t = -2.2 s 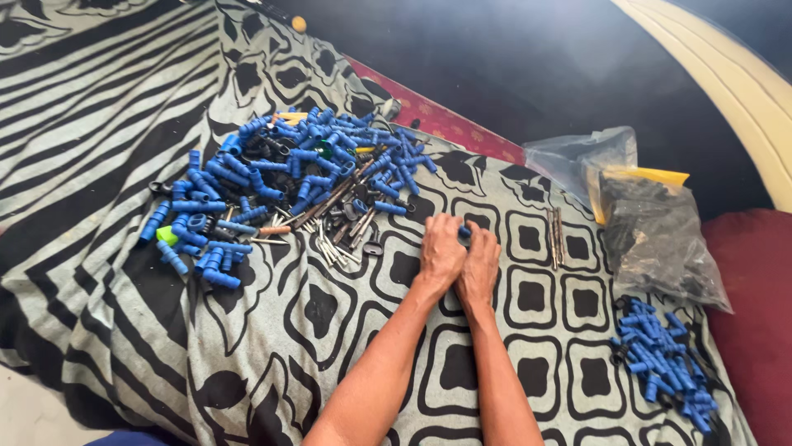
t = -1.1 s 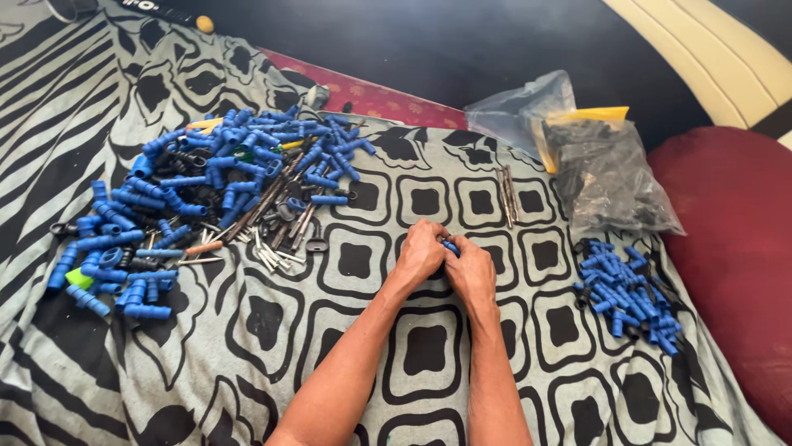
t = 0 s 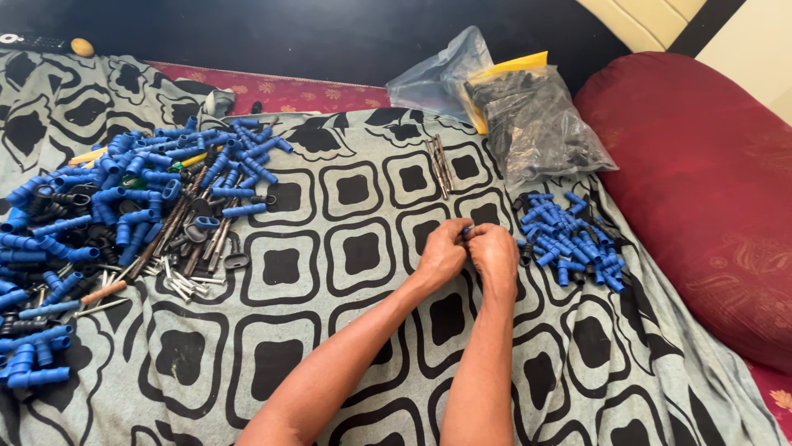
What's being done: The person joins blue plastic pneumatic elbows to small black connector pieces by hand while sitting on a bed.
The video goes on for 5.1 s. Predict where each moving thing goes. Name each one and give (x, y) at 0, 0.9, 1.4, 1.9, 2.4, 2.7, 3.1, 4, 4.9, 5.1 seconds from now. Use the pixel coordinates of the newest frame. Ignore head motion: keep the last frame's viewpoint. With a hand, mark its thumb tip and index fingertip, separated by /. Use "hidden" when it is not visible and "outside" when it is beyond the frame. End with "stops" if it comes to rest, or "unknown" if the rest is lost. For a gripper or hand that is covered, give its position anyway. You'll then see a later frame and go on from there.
blue ribbed plastic connector: (467, 232) hidden hidden (508, 242) stops
flat black plastic piece: (236, 261) (236, 261) (236, 261) (236, 261) hidden hidden hidden hidden (311, 245) (335, 247)
left hand: (457, 244)/(468, 221) (505, 248)/(515, 217) (452, 248)/(465, 227) (300, 261)/(301, 236) (254, 240)/(247, 234) (260, 246)/(251, 241) (258, 244)/(252, 242) (265, 258)/(260, 254) (309, 261)/(300, 232) (330, 268)/(325, 233)
right hand: (468, 240)/(470, 237) (511, 237)/(514, 240) (458, 222)/(457, 232) (307, 251)/(304, 245) (269, 267)/(278, 256) (248, 268)/(265, 254) (236, 267)/(246, 249) (251, 266)/(253, 256) (312, 252)/(311, 244) (337, 253)/(335, 248)

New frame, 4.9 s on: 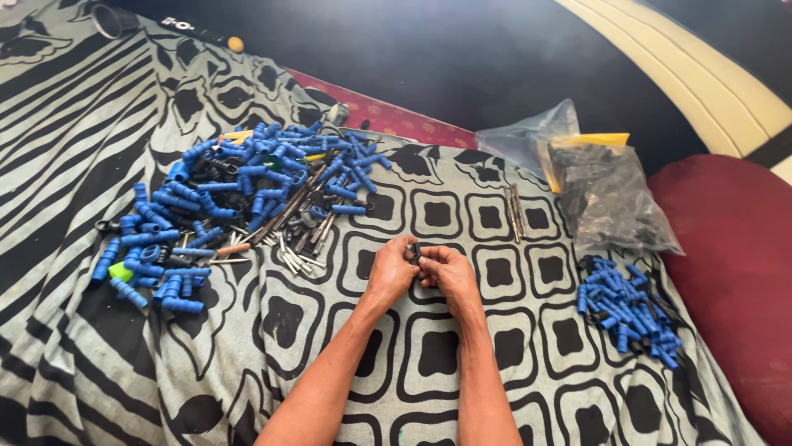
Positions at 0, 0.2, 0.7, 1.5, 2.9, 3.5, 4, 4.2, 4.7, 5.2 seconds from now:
flat black plastic piece: (412, 253) (433, 260) (474, 271) (591, 303) hidden hidden hidden hidden hidden hidden
blue ribbed plastic connector: (348, 209) (348, 209) (348, 209) (348, 209) (348, 209) (348, 209) hidden hidden hidden (404, 250)
left hand: (417, 266)/(413, 239) (435, 276)/(435, 245) (480, 286)/(481, 255) (594, 306)/(598, 288) (432, 264)/(444, 247) (375, 223)/(381, 224) (364, 220)/(352, 207) (361, 220)/(352, 208) (373, 225)/(368, 222) (394, 232)/(394, 232)
right hand: (423, 258)/(420, 252) (444, 264)/(440, 260) (485, 272)/(481, 270) (606, 293)/(609, 292) (431, 256)/(426, 249) (366, 227)/(364, 216) (344, 220)/(348, 200) (345, 224)/(351, 206) (370, 227)/(368, 220) (395, 255)/(395, 239)

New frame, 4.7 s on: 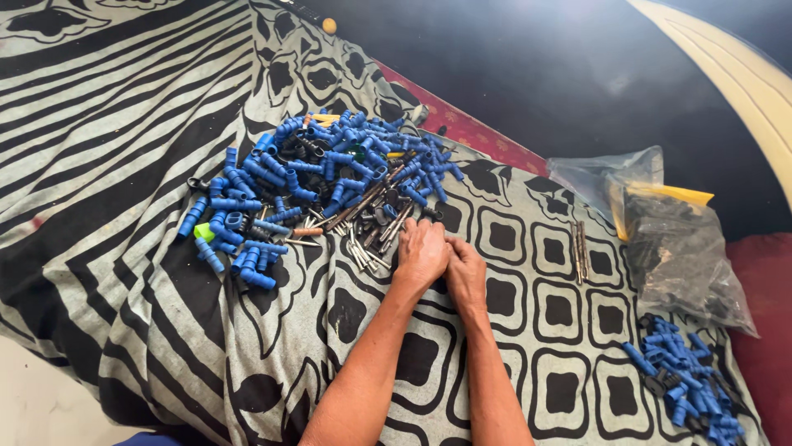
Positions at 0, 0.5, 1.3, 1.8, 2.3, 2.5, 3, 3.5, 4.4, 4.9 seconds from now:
blue ribbed plastic connector: hidden (471, 273) (491, 275) (506, 287) (563, 322) (598, 339) (633, 351) (652, 352) (640, 357) (640, 357)
left hand: (443, 240)/(437, 235) (466, 253)/(464, 253) (502, 274)/(495, 263) (516, 294)/(516, 275) (571, 325)/(575, 313) (601, 338)/(610, 330) (636, 353)/(648, 345) (639, 358)/(665, 340) (599, 321)/(609, 301) (501, 297)/(505, 281)
right hand: (443, 243)/(441, 234) (466, 278)/(469, 261) (503, 293)/(506, 280) (522, 306)/(527, 296) (578, 339)/(583, 327) (609, 350)/(620, 338) (654, 361)/(656, 352) (647, 344)/(677, 346) (603, 308)/(598, 307) (499, 283)/(492, 287)

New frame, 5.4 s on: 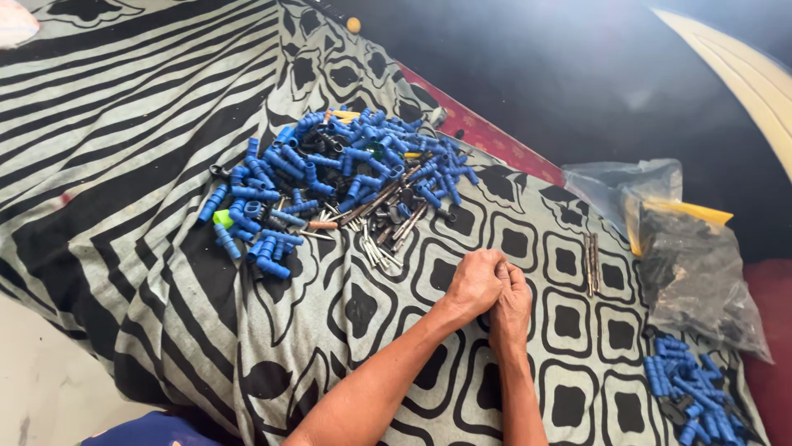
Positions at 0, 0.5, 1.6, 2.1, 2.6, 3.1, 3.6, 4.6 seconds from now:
small black connector piece: hidden hidden (455, 272) (464, 272) (474, 272) (484, 272) (485, 266) (623, 347)
left hand: (502, 267)/(504, 264) (442, 217)/(441, 211) (449, 240)/(448, 233) (456, 251)/(454, 249) (472, 271)/(468, 265) (485, 262)/(483, 255) (489, 270)/(485, 253) (625, 352)/(629, 337)
right hand: (502, 265)/(487, 266) (437, 221)/(428, 215) (466, 253)/(458, 251) (451, 280)/(459, 270) (480, 271)/(478, 265) (492, 272)/(489, 265) (499, 275)/(497, 271) (632, 352)/(634, 347)

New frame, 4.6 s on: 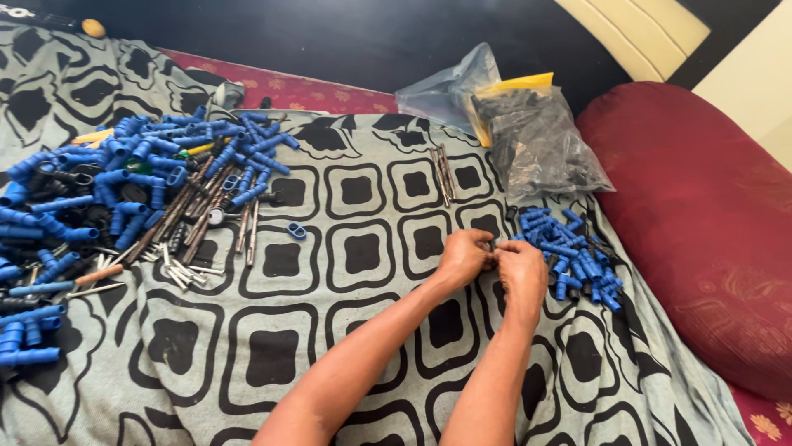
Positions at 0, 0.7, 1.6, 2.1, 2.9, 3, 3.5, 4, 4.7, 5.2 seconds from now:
small blue oval ring: (297, 230) (297, 230) (297, 230) hidden hidden hidden hidden (403, 228) (506, 258) (506, 261)
left hand: (493, 251)/(495, 235) (507, 265)/(521, 236) (410, 233)/(417, 219) (309, 238)/(311, 225) (310, 234)/(313, 219) (313, 234)/(315, 221) (356, 220)/(349, 212) (404, 233)/(399, 222) (494, 262)/(506, 252) (482, 267)/(503, 243)
right hand: (496, 250)/(498, 244) (512, 247)/(524, 241) (416, 224)/(414, 220) (314, 241)/(305, 228) (307, 255)/(304, 227) (311, 252)/(306, 228) (356, 230)/(351, 214) (404, 229)/(403, 219) (518, 249)/(513, 241) (505, 250)/(505, 244)

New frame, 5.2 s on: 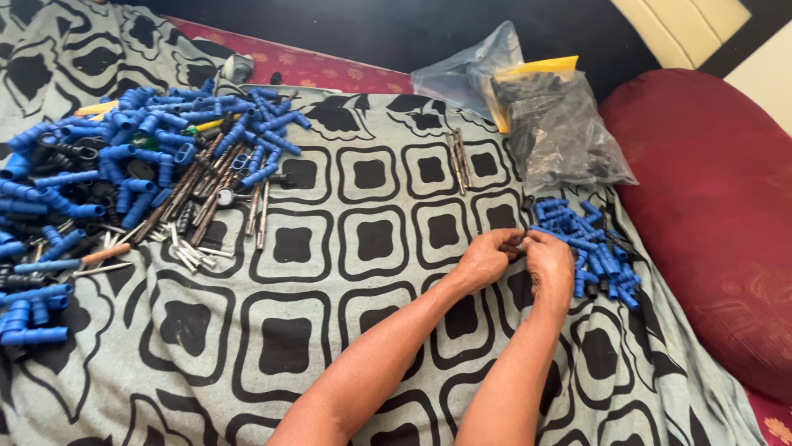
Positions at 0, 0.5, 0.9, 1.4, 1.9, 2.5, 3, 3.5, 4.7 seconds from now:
thin metal rod: (262, 216) (262, 216) (262, 216) (262, 216) (262, 216) (267, 196) hidden hidden (418, 184)
left hand: (501, 257)/(524, 234) (484, 240)/(488, 229) (397, 221)/(398, 216) (344, 234)/(344, 233) (315, 219)/(315, 222) (281, 212)/(282, 216) (270, 214)/(269, 214) (303, 230)/(295, 227) (412, 224)/(418, 208)
right hand: (526, 241)/(526, 235) (492, 227)/(485, 227) (402, 215)/(396, 218) (348, 226)/(340, 230) (310, 224)/(303, 221) (259, 236)/(281, 230) (254, 243)/(281, 235) (298, 256)/(309, 247) (420, 209)/(426, 211)

